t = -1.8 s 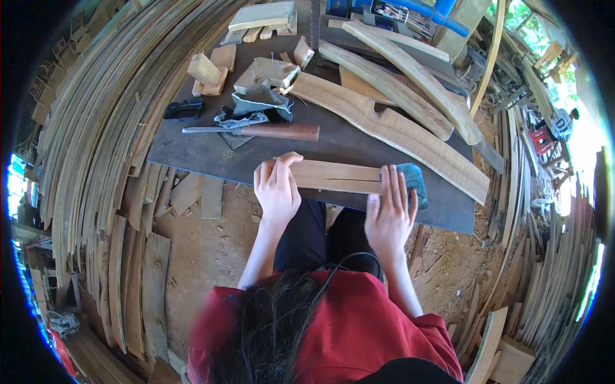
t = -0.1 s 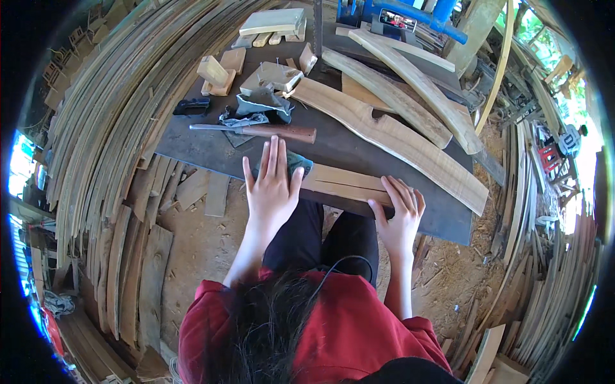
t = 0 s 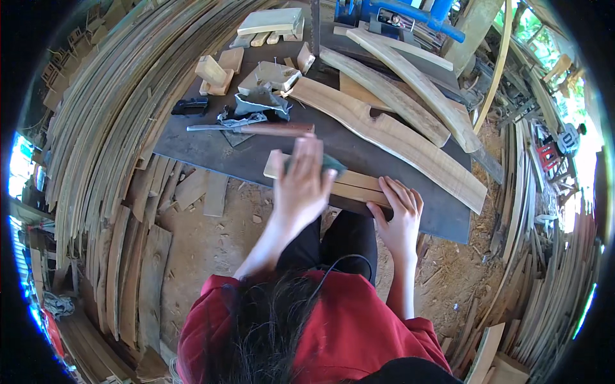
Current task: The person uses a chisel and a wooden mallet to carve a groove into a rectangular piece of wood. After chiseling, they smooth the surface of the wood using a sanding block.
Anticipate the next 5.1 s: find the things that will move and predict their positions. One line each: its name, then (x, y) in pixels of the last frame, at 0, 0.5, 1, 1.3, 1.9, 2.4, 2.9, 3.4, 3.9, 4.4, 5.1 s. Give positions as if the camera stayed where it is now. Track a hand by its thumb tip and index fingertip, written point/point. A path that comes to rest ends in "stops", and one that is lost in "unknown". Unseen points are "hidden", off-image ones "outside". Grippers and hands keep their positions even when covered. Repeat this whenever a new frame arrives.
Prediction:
teal sandpaper pad: (323, 166) (291, 158) (285, 152) (343, 178) (347, 171) (308, 154) (330, 170) (343, 174) (342, 179) (347, 176) (307, 156)
left hand: (330, 171)/(316, 140) (292, 159)/(275, 134) (287, 155)/(270, 130) (346, 183)/(337, 151) (359, 184)/(353, 159) (314, 174)/(317, 159) (334, 194)/(337, 181) (352, 198)/(353, 183) (350, 202)/(353, 189) (357, 201)/(359, 187) (311, 176)/(311, 162)

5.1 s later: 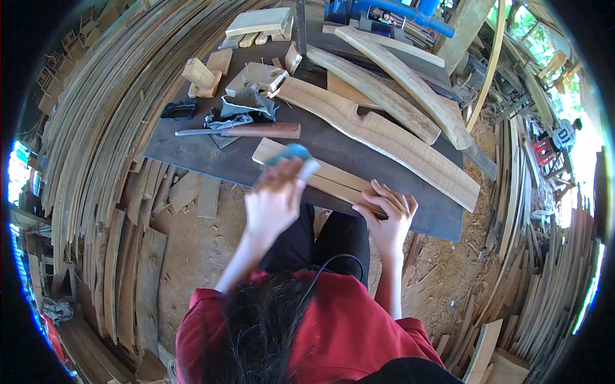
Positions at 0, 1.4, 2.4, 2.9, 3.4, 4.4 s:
teal sandpaper pad: (292, 157) (338, 166) (292, 144) (275, 137) (269, 139) (300, 151)
left hand: (296, 178)/(296, 163) (352, 194)/(353, 177) (302, 165)/(297, 150) (285, 152)/(284, 138) (279, 155)/(278, 137) (306, 169)/(305, 157)
right hand: (355, 207)/(367, 198) (353, 204)/(379, 186) stops

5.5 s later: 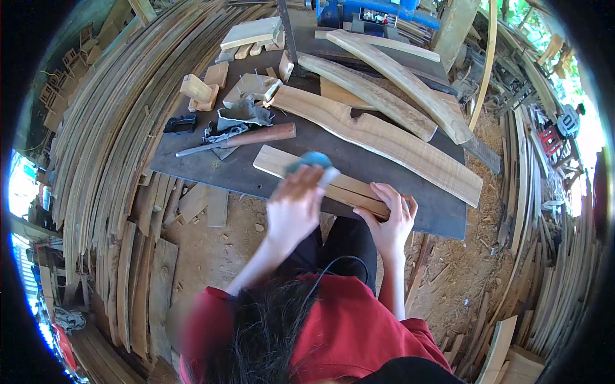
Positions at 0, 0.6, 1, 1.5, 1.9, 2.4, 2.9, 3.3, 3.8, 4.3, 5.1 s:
teal sandpaper pad: (311, 164) (279, 150) (315, 170) (331, 180) (332, 163) (320, 154) (306, 151) (284, 149) (299, 159) (314, 168) (278, 145)
left hand: (318, 187)/(318, 172) (289, 167)/(290, 152) (323, 194)/(326, 178) (337, 210)/(340, 194) (342, 189)/(341, 173) (330, 175)/(329, 164) (317, 174)/(313, 161) (293, 164)/(292, 150) (306, 177)/(307, 163) (323, 188)/(323, 171) (295, 156)/(286, 145)

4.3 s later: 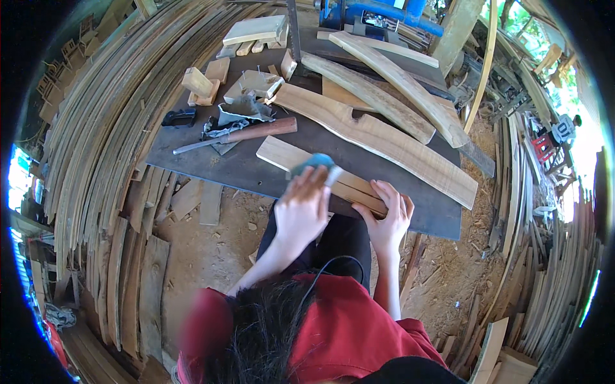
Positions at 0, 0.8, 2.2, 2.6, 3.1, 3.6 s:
teal sandpaper pad: (315, 166) (280, 142) (328, 151) (326, 147) (326, 158) (331, 168)
short rectangular wooden plank: (325, 176) (326, 177) (342, 174) (340, 173) (339, 174) (337, 177)
left hand: (324, 187)/(324, 170) (296, 154)/(288, 143) (338, 173)/(340, 156) (335, 160)/(335, 150) (333, 179)/(330, 164) (335, 192)/(337, 175)
right hand: (354, 205)/(380, 183) (355, 206)/(377, 184) (392, 182)/(391, 185) (377, 185)/(382, 181) (370, 192)/(376, 182) (371, 192)/(375, 183)

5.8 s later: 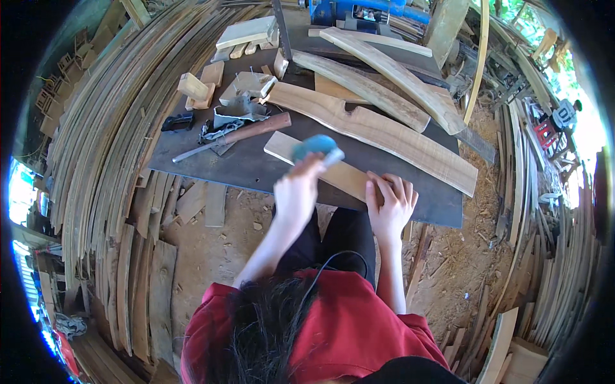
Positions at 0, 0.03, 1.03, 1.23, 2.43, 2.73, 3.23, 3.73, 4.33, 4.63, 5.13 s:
teal sandpaper pad: (316, 150) (305, 143) (326, 154) (287, 136) (342, 164) (286, 137) (308, 143) (326, 150) (314, 139) (345, 160) (312, 146)
left hand: (313, 171)/(320, 164) (303, 164)/(310, 155) (320, 177)/(329, 163) (287, 153)/(295, 141) (335, 188)/(347, 179) (283, 155)/(293, 149) (303, 164)/(313, 156) (321, 173)/(329, 164) (308, 161)/(317, 154) (344, 184)/(354, 175) (309, 171)/(317, 165)
right hand: (370, 183)/(372, 175) (371, 183)/(373, 176) (385, 187)/(385, 173) (385, 187)/(385, 173) (383, 193)/(386, 173) stops

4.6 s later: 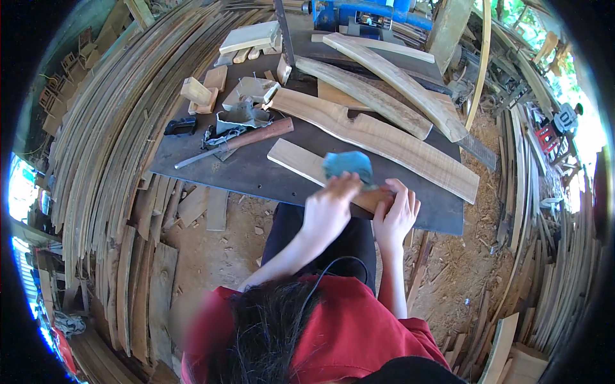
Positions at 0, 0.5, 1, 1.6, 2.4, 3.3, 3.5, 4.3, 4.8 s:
teal sandpaper pad: (347, 167) (314, 152) (287, 143) (313, 155) (324, 161) (340, 174) (290, 141) (328, 164) (312, 154)
left hand: (346, 191)/(356, 182) (311, 178)/(319, 171) (287, 164)/(294, 159) (312, 180)/(319, 172) (314, 181)/(324, 174) (336, 192)/(350, 186) (283, 161)/(292, 153) (320, 186)/(329, 178) (307, 178)/(315, 170)

